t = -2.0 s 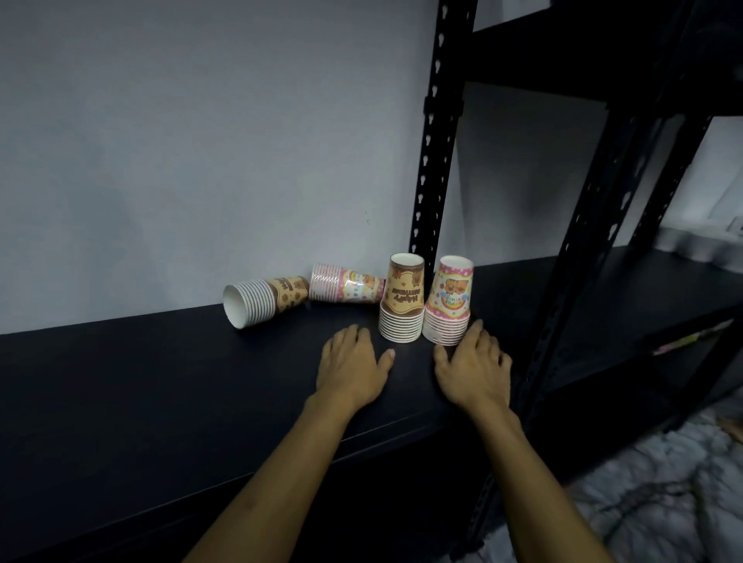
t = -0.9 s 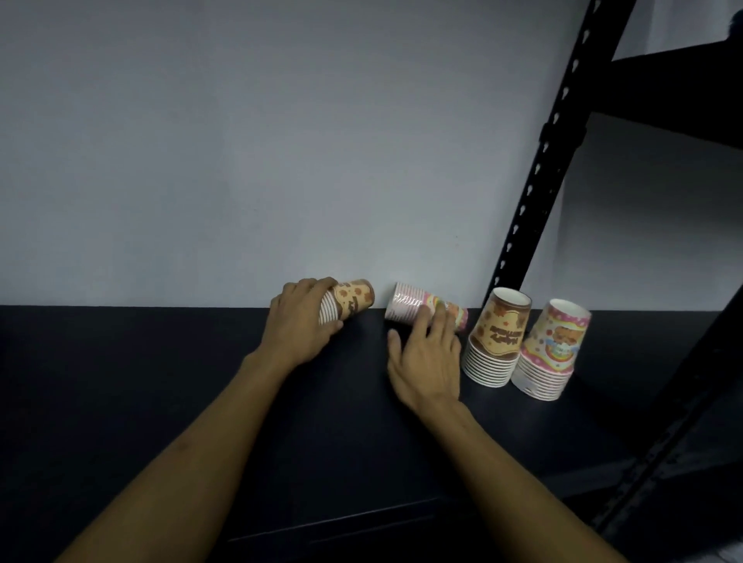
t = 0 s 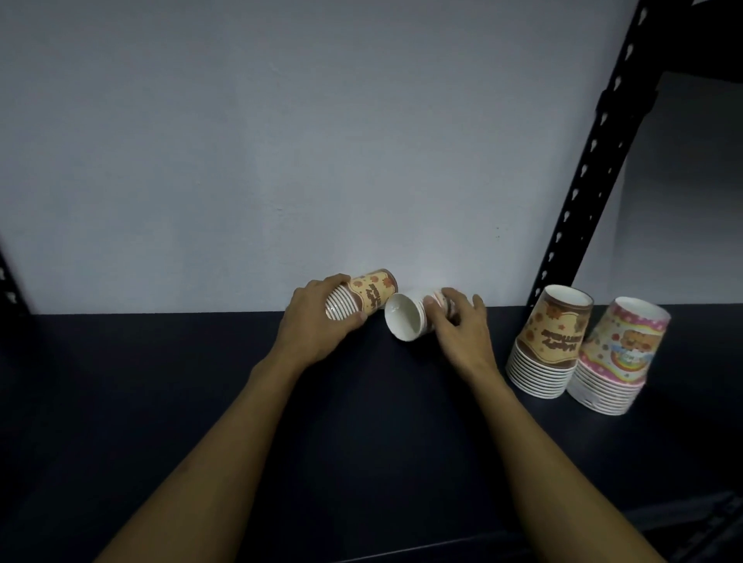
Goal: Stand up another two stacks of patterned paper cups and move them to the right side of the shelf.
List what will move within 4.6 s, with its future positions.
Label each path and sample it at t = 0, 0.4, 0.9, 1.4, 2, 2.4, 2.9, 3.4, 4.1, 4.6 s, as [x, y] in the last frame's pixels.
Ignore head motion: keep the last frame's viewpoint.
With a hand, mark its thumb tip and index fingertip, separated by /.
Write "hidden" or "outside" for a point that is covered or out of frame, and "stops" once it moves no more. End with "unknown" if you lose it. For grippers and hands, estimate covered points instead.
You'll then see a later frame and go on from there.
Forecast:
brown patterned birthday cup stack: [358, 297] [361, 320] [366, 299] [366, 306] [363, 309] [363, 308] [363, 309] [364, 309] [388, 354] [509, 389]
pink patterned paper cup stack: [420, 313] [413, 320] [408, 319] [418, 310] [417, 317] [417, 314] [417, 315] [417, 315] [459, 368] [610, 419]
left hand: [365, 314]/[347, 276] [362, 301]/[356, 300] [364, 313]/[350, 286] [385, 337]/[351, 294] [371, 351]/[355, 305] [366, 351]/[357, 307] [366, 344]/[355, 306] [369, 348]/[356, 308] [410, 411]/[380, 349] [557, 454]/[500, 382]
right hand: [431, 300]/[441, 287] [421, 302]/[441, 307] [411, 321]/[406, 313] [403, 344]/[433, 295] [396, 339]/[425, 304] [395, 344]/[425, 297] [398, 342]/[433, 289] [403, 348]/[427, 308] [437, 416]/[469, 363] [584, 473]/[616, 414]

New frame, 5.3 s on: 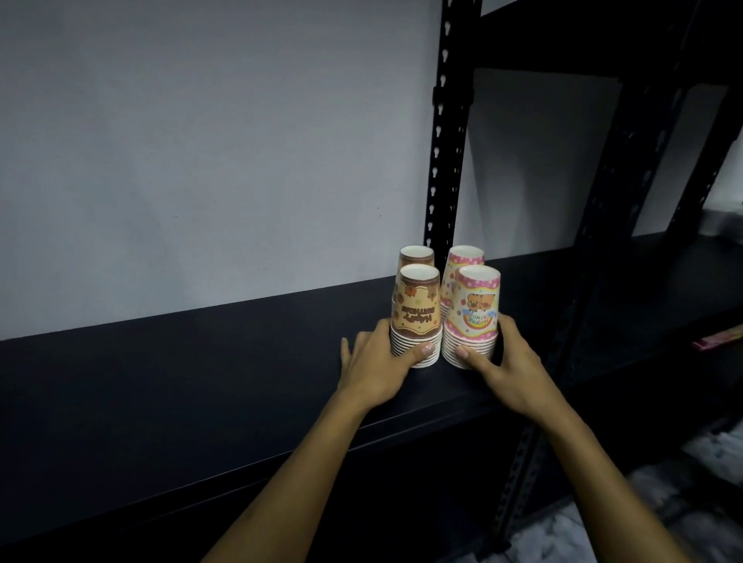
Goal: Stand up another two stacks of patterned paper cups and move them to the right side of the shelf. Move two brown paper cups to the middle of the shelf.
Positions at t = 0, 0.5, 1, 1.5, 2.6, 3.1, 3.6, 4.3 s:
left hand: [427, 337]/[400, 318] [428, 337]/[394, 315] [427, 339]/[399, 315] [432, 357]/[374, 316] [183, 433]/[157, 400] [167, 422]/[142, 391] [150, 426]/[129, 393] outside
right hand: [458, 348]/[481, 312] [459, 345]/[485, 314] [460, 343]/[486, 312] [458, 359]/[499, 323] [227, 436]/[239, 394] [179, 409]/[199, 370] [181, 411]/[201, 374] outside

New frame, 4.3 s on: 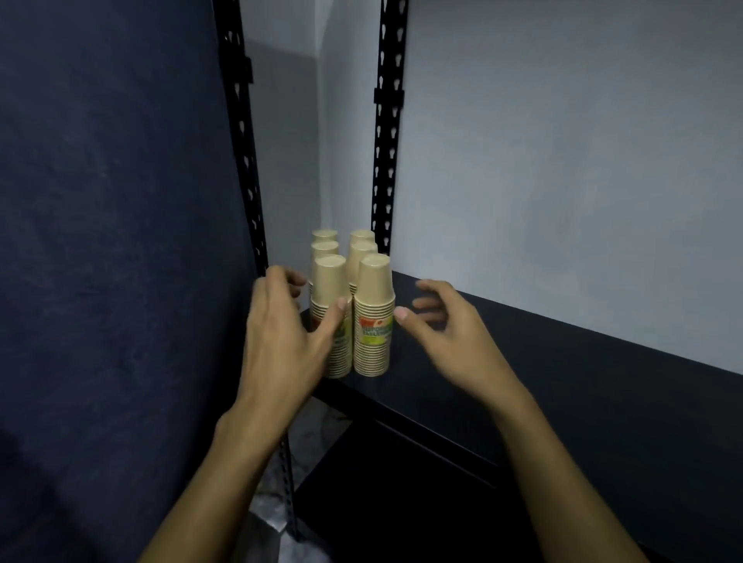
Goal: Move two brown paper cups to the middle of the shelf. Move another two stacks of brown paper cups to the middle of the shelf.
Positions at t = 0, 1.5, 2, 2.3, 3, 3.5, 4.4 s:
plain brown paper cup stack: [332, 317] [560, 343] [580, 312] [582, 296] [584, 291] [583, 291] [600, 288]
plain brown paper cup stack: [374, 316] [620, 355] [632, 322] [629, 302] [628, 298] [630, 299] [649, 297]
left hand: [344, 301]/[310, 285] [559, 401]/[549, 353] [579, 362]/[574, 329] [578, 342]/[569, 314] [581, 336]/[571, 309] [578, 340]/[554, 319] [544, 410]/[517, 364]
right hand: [399, 309]/[414, 281] [599, 404]/[613, 366] [604, 361]/[628, 337] [602, 337]/[625, 319] [602, 336]/[623, 314] [593, 343]/[620, 318] [595, 406]/[608, 381]

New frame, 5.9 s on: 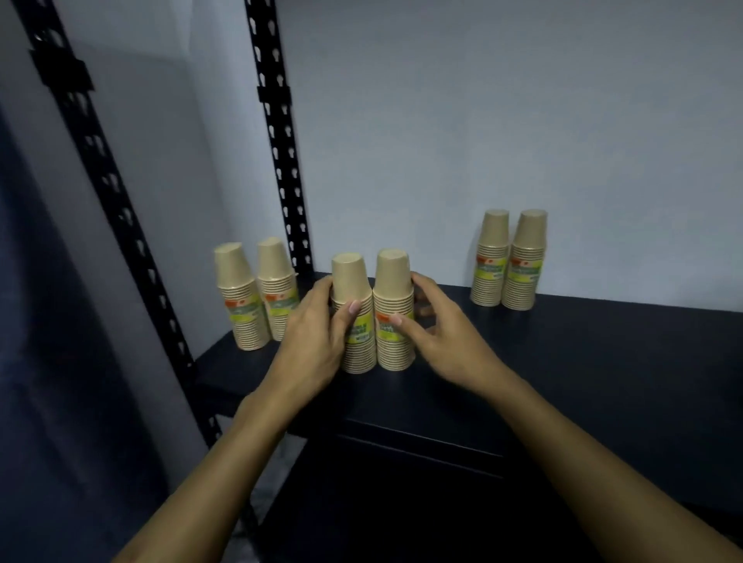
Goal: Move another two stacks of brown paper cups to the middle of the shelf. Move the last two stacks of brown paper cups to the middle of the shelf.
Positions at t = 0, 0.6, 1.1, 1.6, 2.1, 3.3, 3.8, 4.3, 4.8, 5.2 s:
plain brown paper cup stack: [353, 313] [512, 303] [510, 302] [510, 301] [495, 273] [496, 263] [489, 258] stops
plain brown paper cup stack: [395, 310] [559, 309] [559, 308] [557, 305] [532, 276] [531, 262] stops
left hand: [355, 298]/[349, 279] [515, 313]/[493, 267] [516, 341]/[497, 298] [520, 352]/[492, 312] [505, 321]/[478, 289] [499, 311]/[475, 299] [507, 321]/[472, 303] [487, 351]/[450, 319] [453, 414]/[430, 363] [306, 339]/[290, 318]
right hand: [391, 314]/[397, 270] [560, 319]/[567, 273] [536, 346]/[548, 313] [534, 345]/[551, 311] [515, 310]/[531, 290] [516, 304]/[527, 284] [512, 317]/[527, 295] [533, 346]/[552, 327] [483, 388]/[483, 359] [369, 379]/[370, 355]

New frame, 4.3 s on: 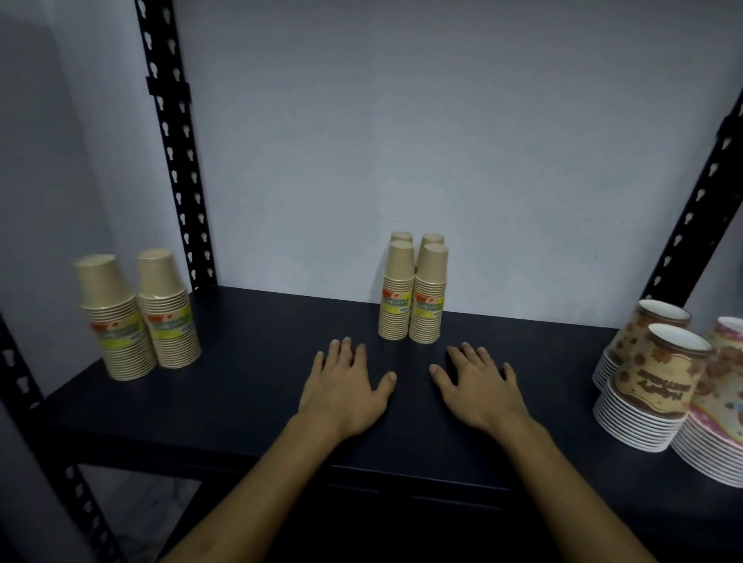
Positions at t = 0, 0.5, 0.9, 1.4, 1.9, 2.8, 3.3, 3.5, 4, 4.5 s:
plain brown paper cup stack: [115, 318] [115, 318] [115, 318] [115, 318] [122, 318] [393, 345] [400, 345] [401, 340] [401, 312] [399, 306]
plain brown paper cup stack: [168, 309] [168, 309] [168, 309] [168, 309] [169, 311] [438, 351] [445, 352] [445, 348] [439, 317] [435, 310]
left hand: [392, 369]/[360, 337] [355, 437]/[336, 385] [196, 367]/[179, 343] [142, 272]/[115, 228] [115, 281]/[103, 246] [406, 319]/[397, 275] [412, 389]/[400, 352] [412, 384]/[402, 347] [412, 353]/[401, 317] [410, 343]/[392, 318]
right hand: [433, 362]/[450, 343] [387, 407]/[388, 377] [271, 406]/[275, 379] [194, 295]/[217, 275] [150, 282]/[162, 243] [445, 331]/[452, 289] [438, 391]/[438, 349] [435, 392]/[438, 354] [427, 353]/[427, 316] [423, 344]/[435, 320]

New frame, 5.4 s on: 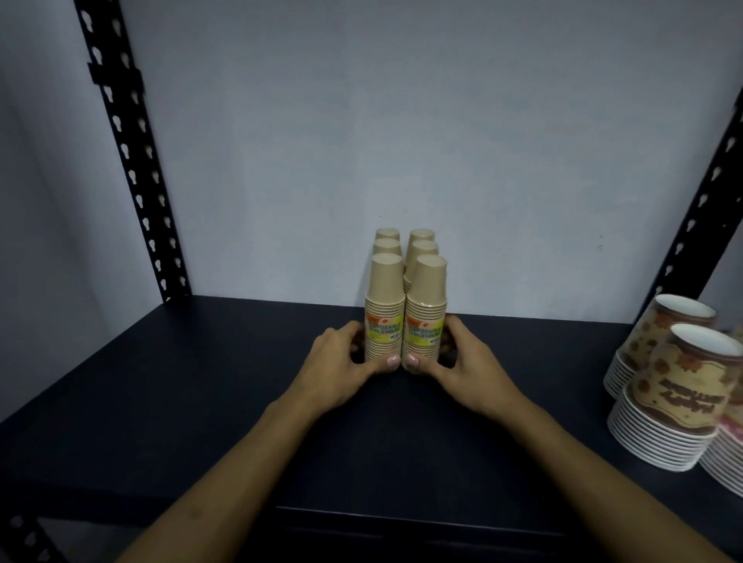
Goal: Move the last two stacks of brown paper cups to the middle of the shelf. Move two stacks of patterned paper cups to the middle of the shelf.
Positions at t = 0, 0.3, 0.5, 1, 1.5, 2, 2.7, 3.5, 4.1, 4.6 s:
brown patterned birthday cup stack: [677, 397] [677, 397] [677, 397] [677, 397] [677, 397] [659, 397] [517, 365] [479, 325] [454, 298] [454, 298]
pink patterned paper cup stack: [727, 447] [727, 447] [727, 447] [727, 447] [727, 447] outside [587, 378] [532, 331] [502, 305] [500, 303]
left hand: [401, 360]/[375, 333] [392, 377]/[337, 335] [383, 381]/[335, 347] [380, 426]/[355, 393] [679, 431]/[606, 355] [719, 379]/[669, 327] [547, 349]/[527, 299] [509, 302]/[512, 275] [477, 278]/[477, 255] [477, 277]/[477, 255]
right hand: [406, 358]/[424, 322] [411, 380]/[448, 338] [432, 386]/[455, 362] [480, 443]/[483, 416] outside outside [608, 381]/[635, 330] [538, 313]/[540, 281] [510, 285]/[529, 252] [513, 283]/[522, 262]

